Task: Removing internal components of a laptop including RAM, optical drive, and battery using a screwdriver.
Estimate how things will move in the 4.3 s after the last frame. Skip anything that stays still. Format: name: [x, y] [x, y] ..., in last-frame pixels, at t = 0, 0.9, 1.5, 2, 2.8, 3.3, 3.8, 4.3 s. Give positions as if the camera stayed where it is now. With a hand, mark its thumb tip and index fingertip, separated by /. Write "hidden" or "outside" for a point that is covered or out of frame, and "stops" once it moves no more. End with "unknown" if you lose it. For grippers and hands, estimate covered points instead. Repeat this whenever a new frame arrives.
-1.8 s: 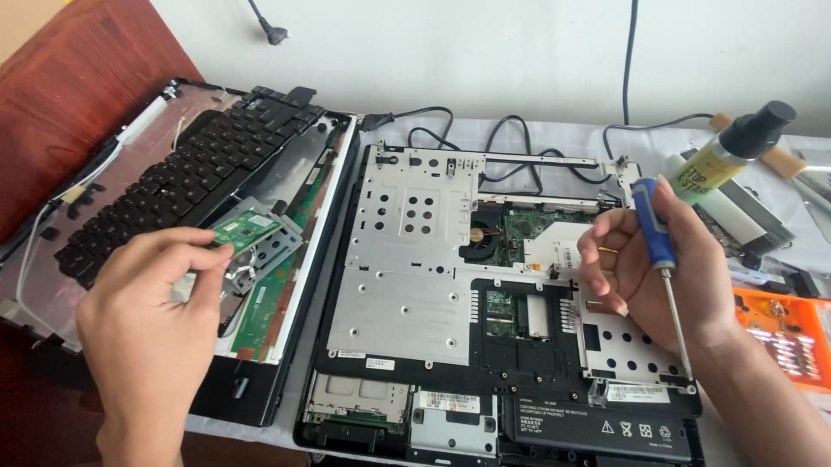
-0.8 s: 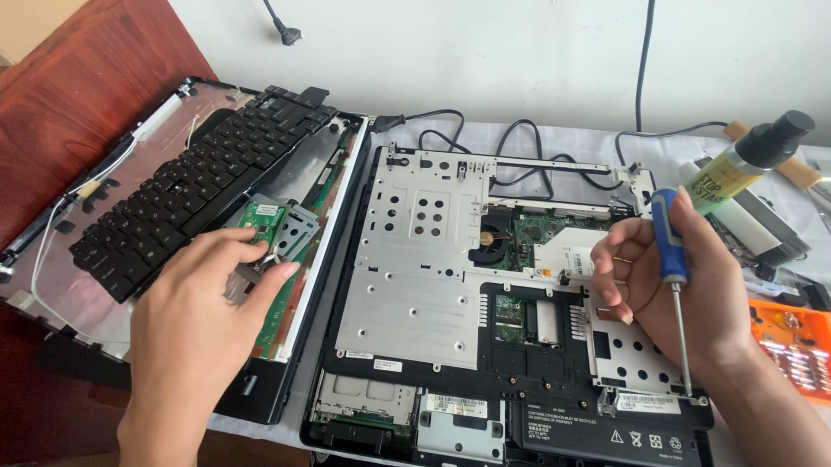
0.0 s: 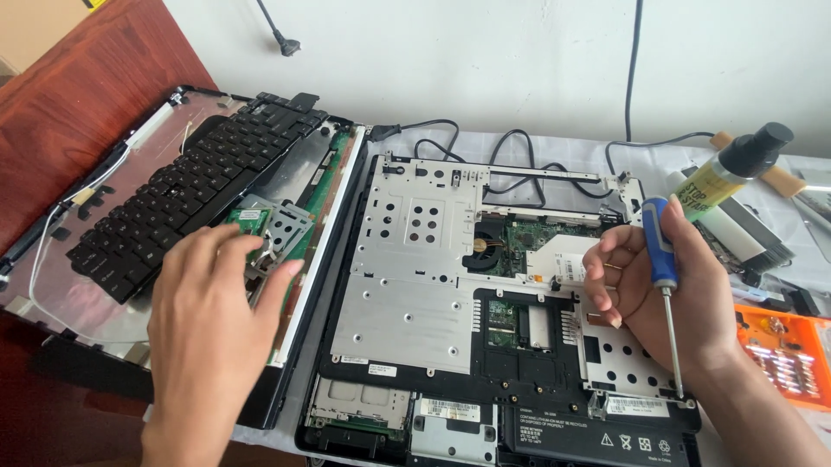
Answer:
small green circuit board on metal bracket: [266, 230] [248, 249] [248, 249] [248, 249] [248, 249] [248, 249] [248, 249] hidden
blue-handled screwdriver: [663, 270] [688, 244] [827, 202] outside [788, 238] [781, 239] [815, 246] [766, 236]
black laptop palmrest cover with metal plate: [503, 288] [513, 291] [529, 290] outside [419, 163] [464, 227] [457, 219] [407, 204]
left hand: [297, 265]/[255, 245] [465, 408]/[441, 304] [422, 335]/[466, 314] [352, 105]/[347, 14] [450, 334]/[429, 292] [391, 312]/[384, 246] [375, 315]/[369, 257] [346, 306]/[335, 245]
right hand: [668, 200]/[607, 256] [653, 217]/[622, 214] outside/[786, 168] outside [732, 213]/[705, 207] [713, 200]/[694, 224] [798, 225]/[682, 187] [720, 196]/[653, 199]

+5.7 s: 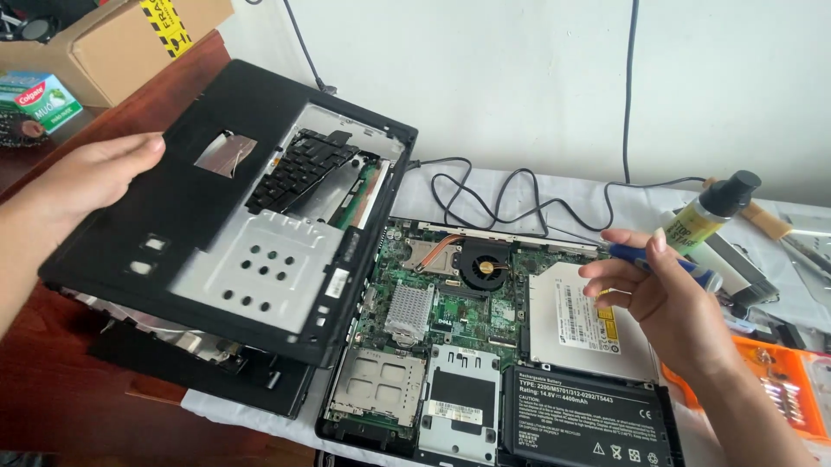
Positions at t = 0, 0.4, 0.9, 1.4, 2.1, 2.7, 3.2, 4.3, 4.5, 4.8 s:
blue-handled screwdriver: [643, 258] [640, 257] [643, 255] [638, 269] [677, 221] [667, 290] [660, 286] [642, 239] [615, 248] [637, 271]
silver optical drive with yellow label: [591, 322] [591, 322] [591, 322] [591, 322] [591, 322] [595, 313] [599, 315] [563, 286] [491, 289] [276, 197]
left hand: [164, 143]/[164, 133] [185, 176]/[175, 158] [371, 265]/[377, 227] [480, 392]/[474, 339] [565, 319]/[565, 275] [563, 341]/[537, 275] [562, 356]/[555, 280] [523, 276]/[533, 282] [445, 282]/[453, 273] [218, 191]/[233, 180]
right hand: [659, 236]/[604, 237] [660, 235]/[607, 236] [695, 231]/[608, 237] [616, 249]/[589, 267] [638, 222]/[634, 265] [641, 298]/[655, 333] [631, 291]/[654, 333] [627, 246]/[609, 271] [614, 231]/[572, 261] [644, 233]/[587, 274]

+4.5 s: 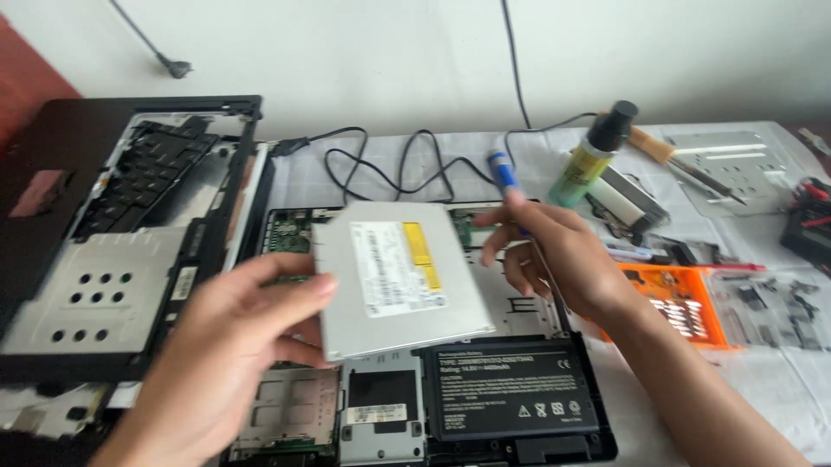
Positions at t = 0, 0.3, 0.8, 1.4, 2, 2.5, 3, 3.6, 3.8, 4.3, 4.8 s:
blue-handled screwdriver: [514, 208] [540, 227] [531, 229] [533, 226] [495, 227] [453, 331] [375, 307] stops
silver optical drive with yellow label: [400, 275] [109, 219] [84, 239] [111, 247] stops
black laptop battery: [512, 389] [512, 389] [512, 389] [512, 389] [512, 389] [512, 389] [506, 384] [506, 386] [508, 385] [510, 383] [560, 378]
left hand: [326, 289]/[342, 274] outside/[13, 212] outside/[8, 257] outside/[37, 246] [358, 310]/[356, 245] [476, 353]/[475, 302] [347, 311]/[366, 289] [347, 304]/[366, 291] [347, 304]/[366, 291] [346, 308]/[361, 294] [352, 316]/[360, 302]
right hand: [510, 190]/[476, 229] [541, 186]/[495, 238] [529, 193]/[491, 245] [531, 191]/[492, 244] [479, 244]/[461, 271] [463, 379]/[460, 335] [611, 447]/[586, 392] [595, 427]/[585, 373] [593, 418]/[586, 378] [587, 364]/[588, 378] [648, 369]/[641, 369]

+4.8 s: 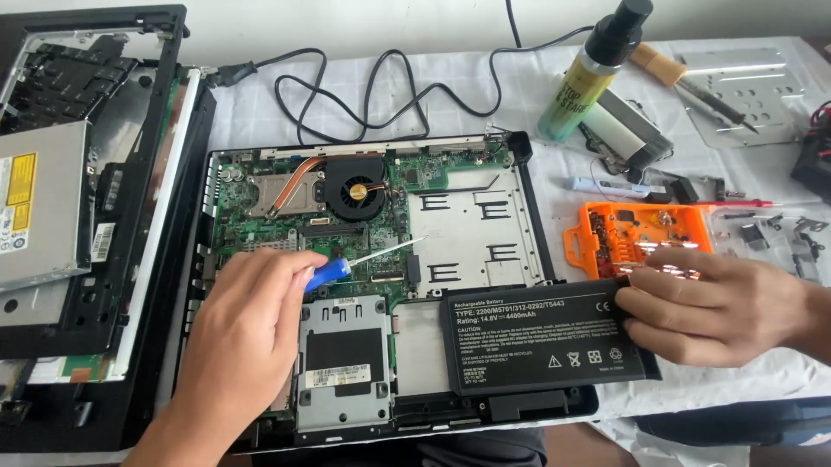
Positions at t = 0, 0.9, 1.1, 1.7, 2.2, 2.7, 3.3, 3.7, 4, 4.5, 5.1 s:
blue-handled screwdriver: [335, 270] [325, 258] [330, 261] [332, 270] hidden hidden hidden [306, 273] stops
black laptop battery: [545, 335] [478, 254] [478, 252] [470, 244] [436, 293] [463, 268] [464, 242] [472, 231] [468, 219] [473, 211] [467, 227]
white and gray cleaning brush: [626, 130] [626, 130] [626, 130] [626, 130] [626, 130] [626, 130] [610, 107] [581, 63] [371, 131] [518, 61] outside
small black speaker on a wire: hidden hidden hidden hidden hidden hidden hidden outside [440, 379] [541, 373] outside
left hand: [306, 280]/[316, 263] [290, 275]/[296, 253] [308, 286]/[307, 258] [340, 303]/[330, 259] [324, 231]/[363, 205] [561, 138]/[565, 95] [664, 131]/[658, 131] [587, 138]/outside [369, 173]/[406, 89] [449, 413]/[435, 401] outside
right hand: [642, 324]/[635, 326] [542, 203]/[525, 247] [546, 204]/[521, 241] [557, 227]/[509, 211] [512, 166]/[395, 245] [458, 177]/[408, 226] [565, 141]/[479, 189] [518, 145]/[417, 196] [518, 145]/[418, 186] [529, 139]/[426, 180] [517, 140]/[429, 190]

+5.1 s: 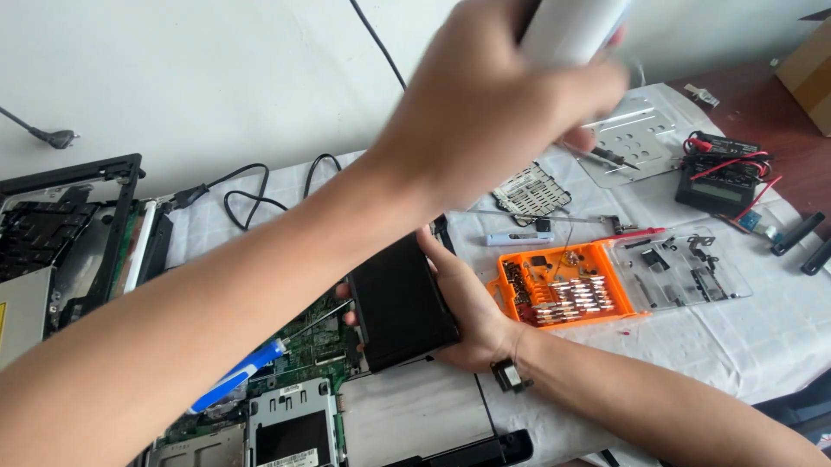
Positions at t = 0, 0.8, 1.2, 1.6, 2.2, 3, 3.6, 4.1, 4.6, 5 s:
black laptop battery: [396, 296] [401, 278] [393, 280] [390, 287] [393, 301] [394, 295] [397, 299] [390, 288] [392, 274] [405, 261]
white and gray cleaning brush: [571, 29] [538, 142] [288, 249] [265, 199] [295, 208] [274, 221] [309, 194] [229, 194] [325, 321] [327, 339]
small black speaker on a wire: [508, 376] [541, 216] [552, 165] stops
left hand: [607, 104]/[607, 77] [506, 189]/[539, 151] [287, 292]/[338, 204] [293, 204]/[280, 158] [330, 234]/[323, 185] [298, 236]/[293, 190] [344, 208]/[337, 168] [273, 217]/[252, 158] [362, 350]/[361, 290] [367, 371]/[363, 305]
right hand: [408, 221]/[344, 274] [431, 212]/[350, 251] [413, 219]/[345, 263] [404, 224]/[339, 271] [402, 229]/[340, 284] [405, 227]/[341, 273] [413, 228]/[349, 274] [409, 221]/[333, 268] [414, 226]/[363, 266] [432, 207]/[372, 240]

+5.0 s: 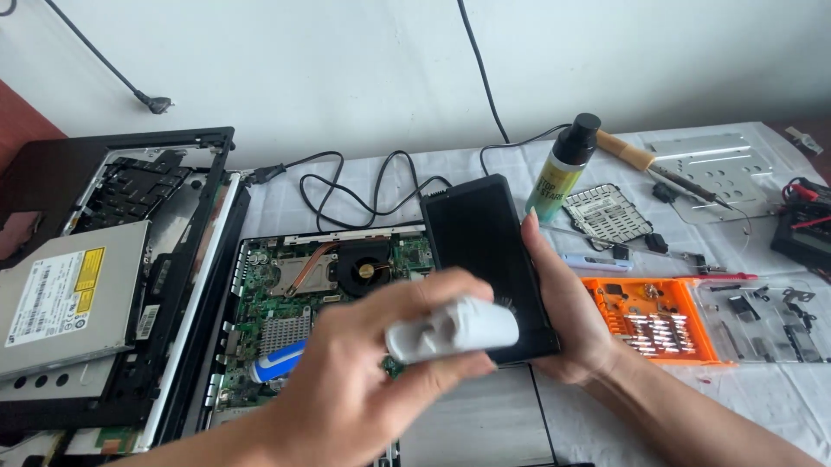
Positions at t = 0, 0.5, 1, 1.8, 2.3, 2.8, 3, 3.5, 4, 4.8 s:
black laptop battery: [487, 266] [484, 275] [493, 278] [493, 292] [490, 289] [504, 331] [480, 331] [471, 317] [487, 322] [453, 291]
white and gray cleaning brush: [454, 331] [471, 403] [439, 344] [366, 288] [400, 257] [311, 201] [364, 213] [430, 267] [447, 206] [632, 215]
left hand: [482, 370]/[484, 303] outside/[517, 370] [415, 349]/[469, 293] [397, 310]/[396, 269] [423, 280]/[418, 222] [301, 211]/[282, 158] [375, 240]/[355, 183] [443, 275]/[457, 232] [446, 239]/[439, 172] [606, 252]/[635, 227]
right hand: [526, 216]/[455, 241] [528, 217]/[433, 270] [528, 228]/[451, 267] [497, 235]/[447, 253] [527, 227]/[435, 260] [495, 285]/[484, 267] [485, 248]/[455, 253] [490, 238]/[466, 251] [491, 233]/[460, 258] [505, 260]/[481, 236]

